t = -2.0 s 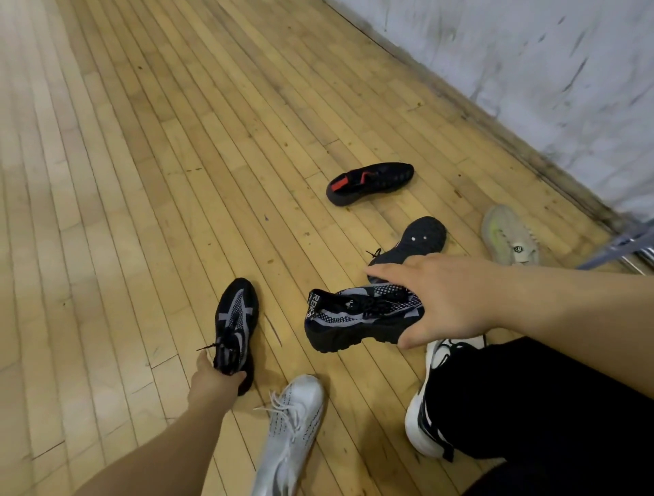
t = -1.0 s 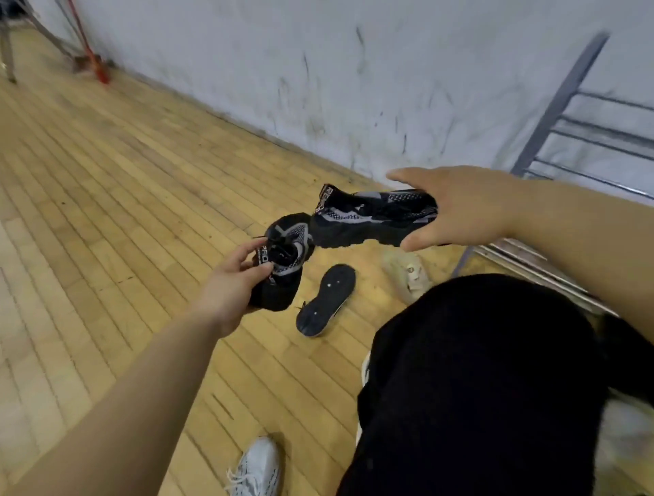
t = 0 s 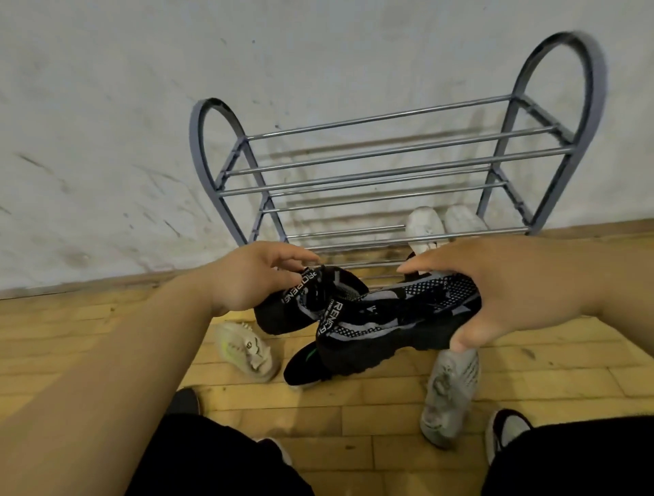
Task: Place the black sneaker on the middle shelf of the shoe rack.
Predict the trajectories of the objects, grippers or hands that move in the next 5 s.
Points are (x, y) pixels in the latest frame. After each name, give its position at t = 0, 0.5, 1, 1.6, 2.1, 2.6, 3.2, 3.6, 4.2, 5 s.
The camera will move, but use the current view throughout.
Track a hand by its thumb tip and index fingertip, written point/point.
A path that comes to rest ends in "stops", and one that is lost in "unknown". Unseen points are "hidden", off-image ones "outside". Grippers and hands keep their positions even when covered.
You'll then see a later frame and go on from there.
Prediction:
black sneaker with gray pattern: (305, 298) (358, 224) (379, 207) (379, 184) (392, 174) stops
black sneaker with gray pattern: (399, 320) (436, 287) (446, 280) (440, 283) (425, 275) (394, 219) (402, 213) (403, 194) (404, 159) (472, 257)
left hand: (303, 273)/(322, 256) (333, 235)/(350, 219) (368, 223)/(364, 214) (395, 217)/(363, 193) (411, 266)/(410, 234) (371, 246)/(374, 202) (405, 239)/(389, 179) (400, 231)/(384, 168) (413, 199)/(384, 137) (390, 269)/(381, 222)
right hand: (454, 342)/(403, 261) (466, 304)/(438, 247) (465, 292)/(449, 244) (462, 293)/(441, 246) (462, 298)/(423, 213) (441, 222)/(450, 148) (435, 202)/(436, 168) (443, 174)/(434, 143) (460, 194)/(454, 146) (535, 251)/(503, 240)

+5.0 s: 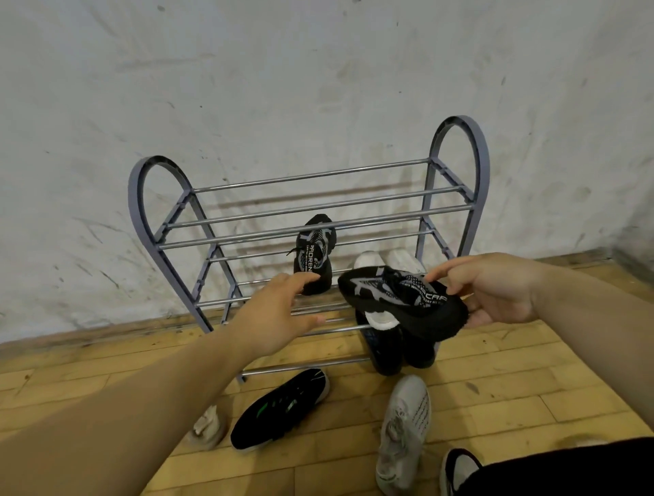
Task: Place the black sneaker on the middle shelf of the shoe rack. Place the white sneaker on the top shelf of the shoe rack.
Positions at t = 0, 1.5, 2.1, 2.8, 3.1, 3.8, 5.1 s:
black sneaker with gray pattern: (315, 253) (375, 237) (373, 245) stops
black sneaker with gray pattern: (403, 301) (412, 235) (412, 242) stops
white knit sneaker: (404, 433) (404, 433) (404, 433) (402, 419) (350, 451) (468, 314) (561, 344)
left hand: (326, 317)/(319, 271) (409, 278)/(382, 243) (354, 350)/(352, 306) (223, 426)/(238, 396) (227, 423)/(243, 385) (449, 313)/(461, 291) (566, 333)/(612, 319)
right hand: (449, 295)/(423, 285) (425, 271)/(421, 233) (400, 324)/(399, 312) (383, 471)/(390, 483) (335, 443)/(326, 436) (543, 325)/(532, 281) (652, 377)/outside

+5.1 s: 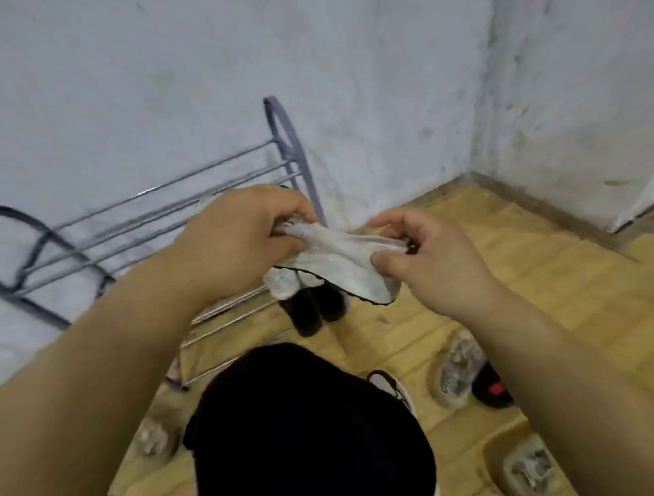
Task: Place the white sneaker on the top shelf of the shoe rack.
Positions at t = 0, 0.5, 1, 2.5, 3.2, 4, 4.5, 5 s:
white knit sneaker: (329, 258) outside outside (8, 295) (249, 156) (250, 158) (263, 152) (262, 154)
white knit sneaker: hidden outside outside outside (169, 174) (166, 167) (203, 164) (202, 165)
left hand: (306, 249)/(320, 229) outside outside outside (205, 187)/(182, 175) (209, 196)/(195, 178) (238, 194)/(212, 163) (233, 194)/(208, 170)
right hand: (371, 259)/(367, 227) outside outside outside (239, 180)/(231, 161) (235, 182)/(236, 144) (256, 176)/(252, 146) (256, 183)/(254, 150)

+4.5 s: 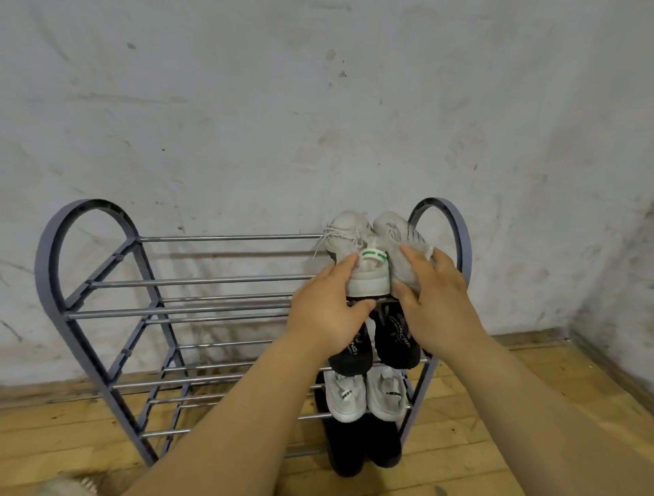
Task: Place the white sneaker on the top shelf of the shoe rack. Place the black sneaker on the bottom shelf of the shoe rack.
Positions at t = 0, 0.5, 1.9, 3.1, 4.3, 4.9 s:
black sneaker with green accents: hidden hidden outside outside (230, 475) (231, 417)
black sneaker with green accents: outside outside outside outside (171, 482) (190, 413)
left hand: (372, 297)/(352, 247) (367, 295)/(344, 252) outside outside outside/(158, 471) (213, 435)/(188, 409)
right hand: (399, 282)/(405, 245) (402, 294)/(413, 254) outside outside outside/(255, 452) (225, 427)/(252, 400)

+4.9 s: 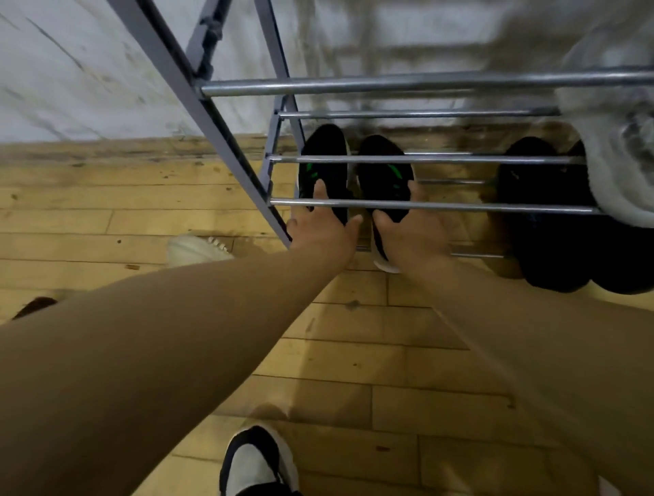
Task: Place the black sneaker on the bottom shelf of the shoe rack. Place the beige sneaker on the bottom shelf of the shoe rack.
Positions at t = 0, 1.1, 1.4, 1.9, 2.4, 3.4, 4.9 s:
black sneaker with green accents: (324, 184) (322, 207) stops
beige sneaker with lime marking: (199, 252) (214, 279) (257, 315) (288, 324) hidden hidden hidden
left hand: (358, 217)/(318, 179) (260, 323)/(260, 281) (297, 390)/(296, 326) (311, 376)/(282, 316) unknown
right hand: (375, 208)/(409, 178) (328, 333)/(334, 283) (343, 359)/(348, 303) (307, 340)/(314, 296) unknown

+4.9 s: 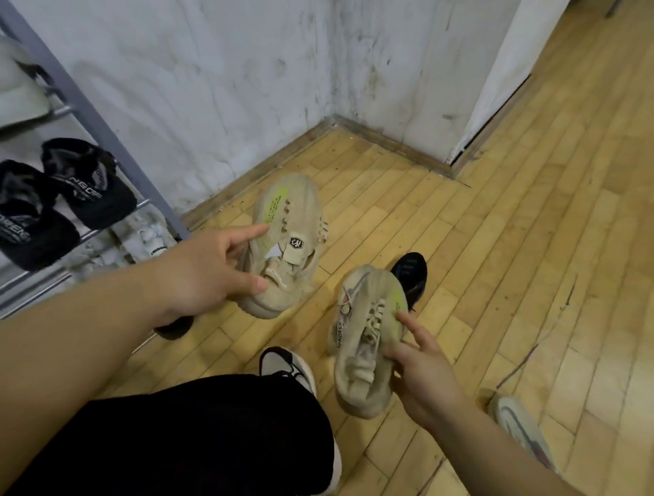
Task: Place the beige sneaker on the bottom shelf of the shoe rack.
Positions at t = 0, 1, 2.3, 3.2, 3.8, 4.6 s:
beige sneaker with lime marking: (283, 243) outside outside outside outside outside
beige sneaker with lime marking: (368, 341) outside outside outside outside outside
left hand: (271, 286)/(276, 220) outside outside outside outside outside
right hand: (380, 348)/(391, 311) outside outside outside outside outside

